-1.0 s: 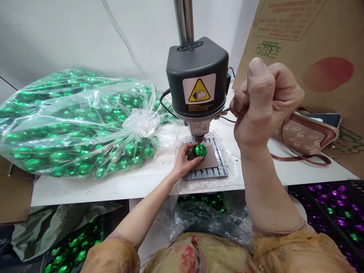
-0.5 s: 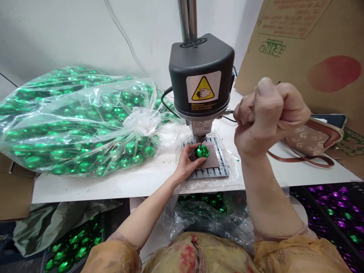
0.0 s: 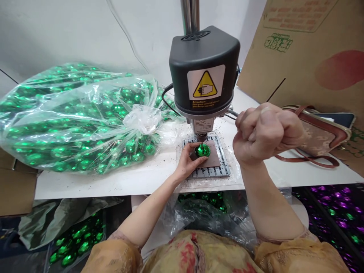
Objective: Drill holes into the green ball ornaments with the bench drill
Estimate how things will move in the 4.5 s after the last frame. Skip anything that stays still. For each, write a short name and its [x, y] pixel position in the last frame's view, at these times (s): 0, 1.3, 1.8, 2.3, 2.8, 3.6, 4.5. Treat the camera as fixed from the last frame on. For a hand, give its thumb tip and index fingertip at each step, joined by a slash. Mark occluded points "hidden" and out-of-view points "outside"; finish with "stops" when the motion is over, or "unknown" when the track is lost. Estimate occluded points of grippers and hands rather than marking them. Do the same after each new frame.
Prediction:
green ball ornament: [203, 151] [222, 199] hidden hidden hidden hidden hidden
green ball ornament: hidden hidden hidden [168, 123] [189, 145] [202, 150] [202, 151]
bench drill feed lever: [234, 114] [235, 109] [232, 109] [232, 107] [234, 108] [237, 109] [233, 114]
left hand: [207, 157]/[200, 146] [223, 210]/[221, 200] [178, 137]/[179, 135] [175, 122]/[173, 120] [189, 144]/[187, 138] [207, 157]/[200, 142] [207, 157]/[201, 143]
right hand: [260, 111]/[263, 138] [267, 54]/[271, 97] [271, 56]/[267, 103] [268, 59]/[265, 105] [269, 58]/[263, 105] [269, 66]/[268, 108] [259, 118]/[261, 141]

